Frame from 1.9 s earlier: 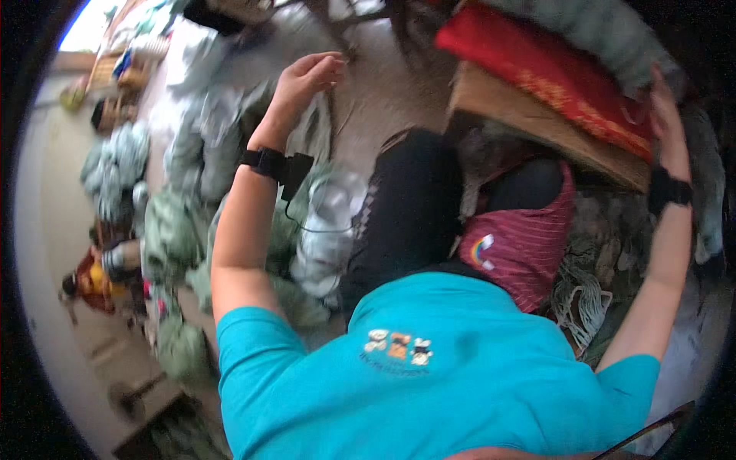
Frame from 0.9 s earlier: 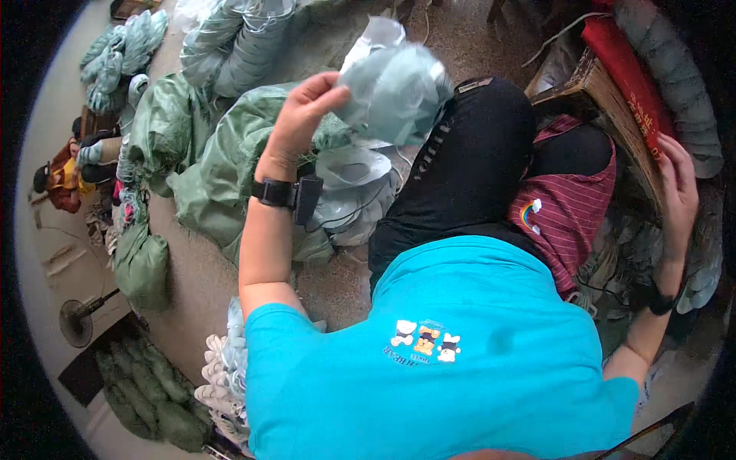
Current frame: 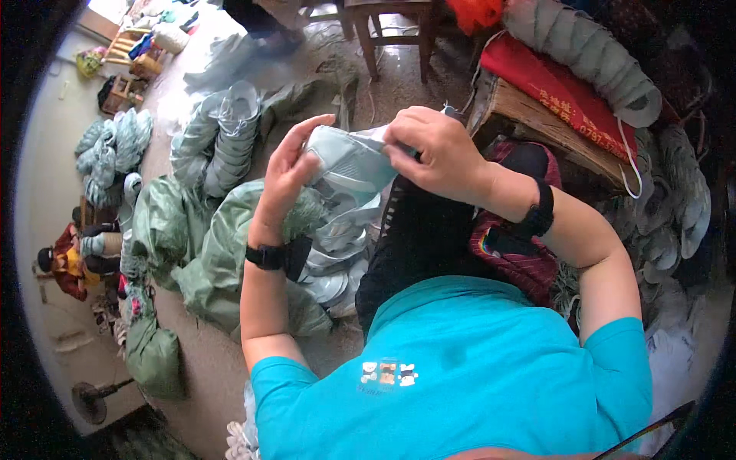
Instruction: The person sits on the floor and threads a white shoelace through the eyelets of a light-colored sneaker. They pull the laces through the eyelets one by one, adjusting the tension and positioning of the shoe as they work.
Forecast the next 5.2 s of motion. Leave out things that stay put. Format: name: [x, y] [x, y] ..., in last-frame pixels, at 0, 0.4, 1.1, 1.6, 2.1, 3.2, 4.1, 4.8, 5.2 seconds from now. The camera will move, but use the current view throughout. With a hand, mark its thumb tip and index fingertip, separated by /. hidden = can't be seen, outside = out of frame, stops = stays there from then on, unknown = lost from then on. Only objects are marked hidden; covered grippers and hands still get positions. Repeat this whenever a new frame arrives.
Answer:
pale mint sneaker upper: [348, 163] [524, 123] [555, 199] [556, 201] [547, 195] [548, 203] [546, 202] stops
second sneaker upper with white lining: [370, 138] [410, 173] [531, 249] stops
pale flat shoelace: hidden hidden hidden hidden hidden hidden [578, 294] [578, 259] [580, 248]
left hand: [319, 155]/[328, 120] [367, 143]/[369, 120] [519, 165]/[524, 134] [534, 231]/[532, 219] [544, 209]/[546, 206] [543, 190]/[530, 140] [537, 190]/[527, 142] [574, 271]/[582, 256] [539, 239]/[538, 242]
right hand: [395, 149]/[395, 142] [588, 107]/[571, 100] [595, 188]/[585, 184] [597, 197]/[590, 191] [588, 192]/[581, 186] [572, 300]/[580, 297] [574, 291]/[574, 292] [587, 265]/[585, 265] [625, 258]/[626, 261]

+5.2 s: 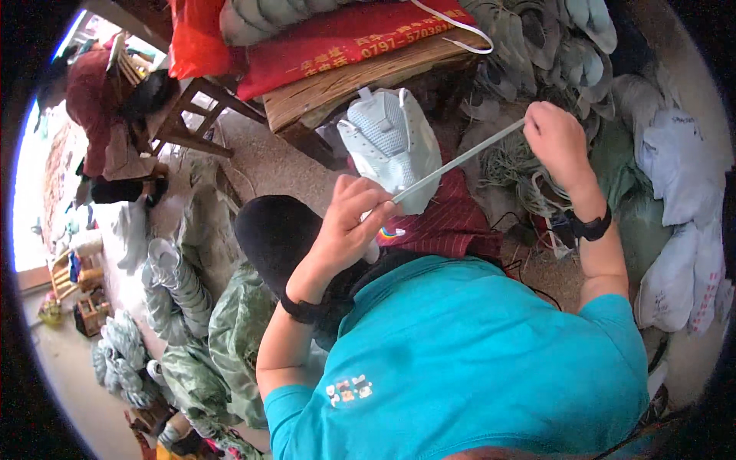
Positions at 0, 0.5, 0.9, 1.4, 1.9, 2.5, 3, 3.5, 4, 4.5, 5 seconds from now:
pale flat shoelace: [458, 161] [408, 176] [409, 153] [407, 155] [411, 157] [396, 154] [369, 165] [395, 155] [421, 149] [410, 150] [408, 149]
left hand: [392, 203]/[398, 203] [406, 179]/[404, 189] [403, 172]/[389, 152] [403, 177]/[395, 155] [405, 175]/[390, 156] [388, 163]/[385, 153] [169, 277]/[170, 267] [293, 166]/[298, 156] [379, 167]/[378, 175] [380, 175]/[377, 174] [377, 171]/[373, 156]
right hand: [530, 117]/[535, 119] [421, 171]/[417, 167] [430, 146]/[428, 140] [417, 154]/[419, 149] [414, 153]/[413, 145] [403, 150]/[405, 147] [458, 153]/[457, 152] [523, 132]/[514, 128] [572, 168]/[567, 168] [444, 137]/[437, 141] [424, 135]/[424, 139]

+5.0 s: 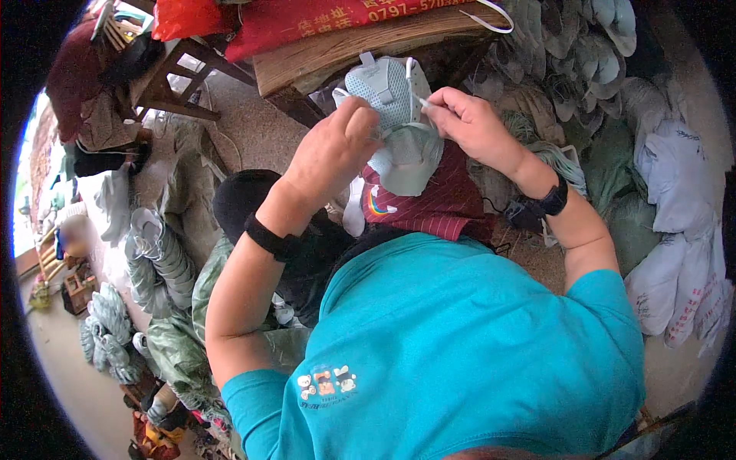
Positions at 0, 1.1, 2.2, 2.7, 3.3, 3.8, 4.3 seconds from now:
pale mint sneaker upper: [394, 123] [396, 122] [399, 110] [391, 113] [392, 114] [385, 111] [387, 117]
pale flat shoelace: [411, 124] [399, 120] [418, 105] [399, 94] [390, 101] [374, 71] [370, 29]
left hand: [375, 145]/[373, 129] [380, 109]/[370, 116] [407, 102]/[408, 91] [389, 90]/[386, 89] [369, 62]/[365, 62] [333, 40]/[366, 41] [333, 44]/[359, 93]
right hand: [430, 111]/[428, 115] [415, 113]/[400, 92] [419, 110]/[430, 102] [399, 65]/[405, 76] [382, 74]/[372, 71] outside outside

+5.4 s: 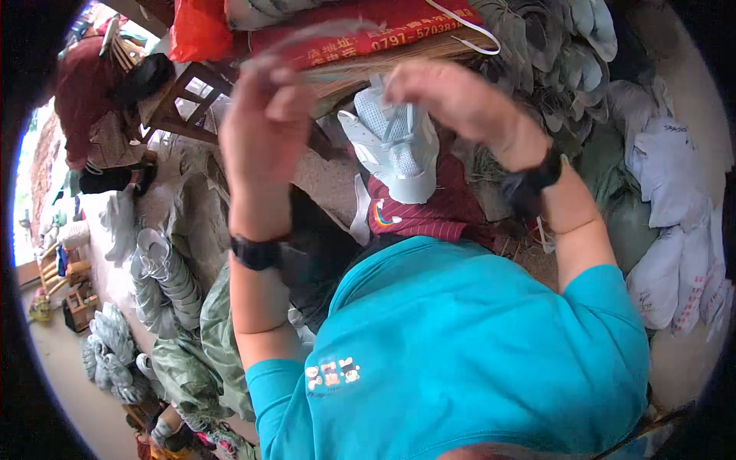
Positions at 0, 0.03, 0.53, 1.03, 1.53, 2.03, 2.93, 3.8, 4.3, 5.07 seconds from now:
pale flat shoelace: [385, 90] [386, 69] [393, 137] [397, 135] [393, 136] [396, 137] [395, 131] [392, 96] [390, 74] [381, 122]
left hand: [249, 76]/[270, 74] [230, 81]/[242, 78] [143, 233]/[147, 233] [350, 127]/[359, 131] [365, 150]/[371, 164] [367, 148]/[358, 137] [377, 112]/[378, 129] [369, 159]/[366, 152] [371, 100]/[359, 101] [226, 106]/[239, 109]
right hand: [407, 89]/[407, 101] [423, 61]/[419, 79] [605, 108]/[605, 108] [437, 122]/[437, 137] [423, 130]/[429, 133] [427, 128]/[400, 104] [402, 114]/[409, 116] unknown

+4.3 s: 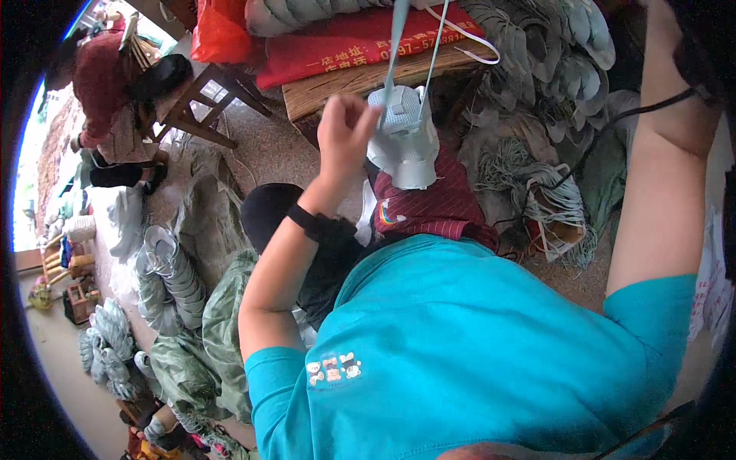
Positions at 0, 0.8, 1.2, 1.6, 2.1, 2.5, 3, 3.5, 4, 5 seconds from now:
pale flat shoelace: [397, 80] [388, 125] [384, 134] [399, 127] [401, 135] [397, 137] [400, 136] [402, 133] [379, 132] [396, 139]
left hand: [379, 104]/[368, 105] [244, 105]/[256, 109] [201, 156]/[209, 155] [157, 188]/[162, 180] [340, 126]/[355, 132] [367, 141]/[375, 158] [369, 139]/[364, 137] [374, 137]/[365, 138] [355, 83]/[366, 99] [380, 129]/[371, 120]

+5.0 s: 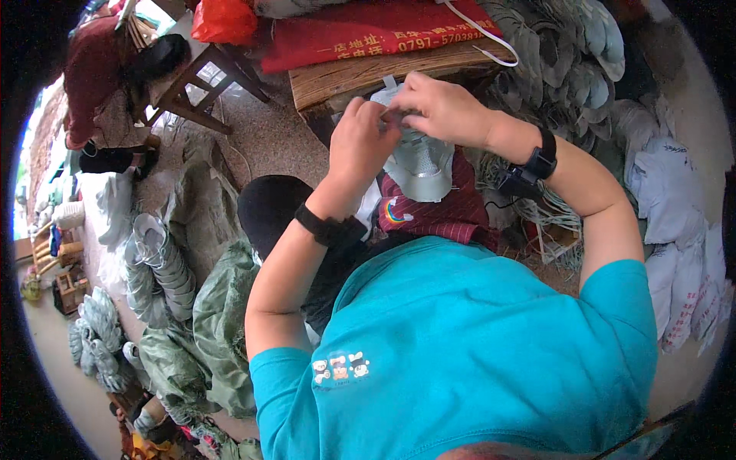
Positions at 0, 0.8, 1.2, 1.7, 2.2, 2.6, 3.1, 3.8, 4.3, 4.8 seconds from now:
pale flat shoelace: [408, 136] [360, 89] [391, 102] [412, 127] [415, 125] [421, 113] [431, 110] [429, 112] [429, 110] [410, 125]
left hand: [392, 123]/[383, 114] [392, 122]/[387, 120] [392, 121]/[388, 113] [396, 120]/[395, 113] [397, 120]/[395, 115] [387, 139]/[383, 132] [385, 134]/[381, 127] [389, 124]/[385, 118] [389, 119]/[382, 102] [333, 103]/[329, 101]
right hand: [409, 117]/[404, 108] [124, 7]/[133, 3] [422, 108]/[425, 103] [424, 118]/[429, 112] [428, 118]/[432, 108] [484, 71]/[490, 68] [591, 55]/[598, 61] [611, 65]/[619, 72] [484, 91]/[482, 78] [443, 112]/[443, 104]

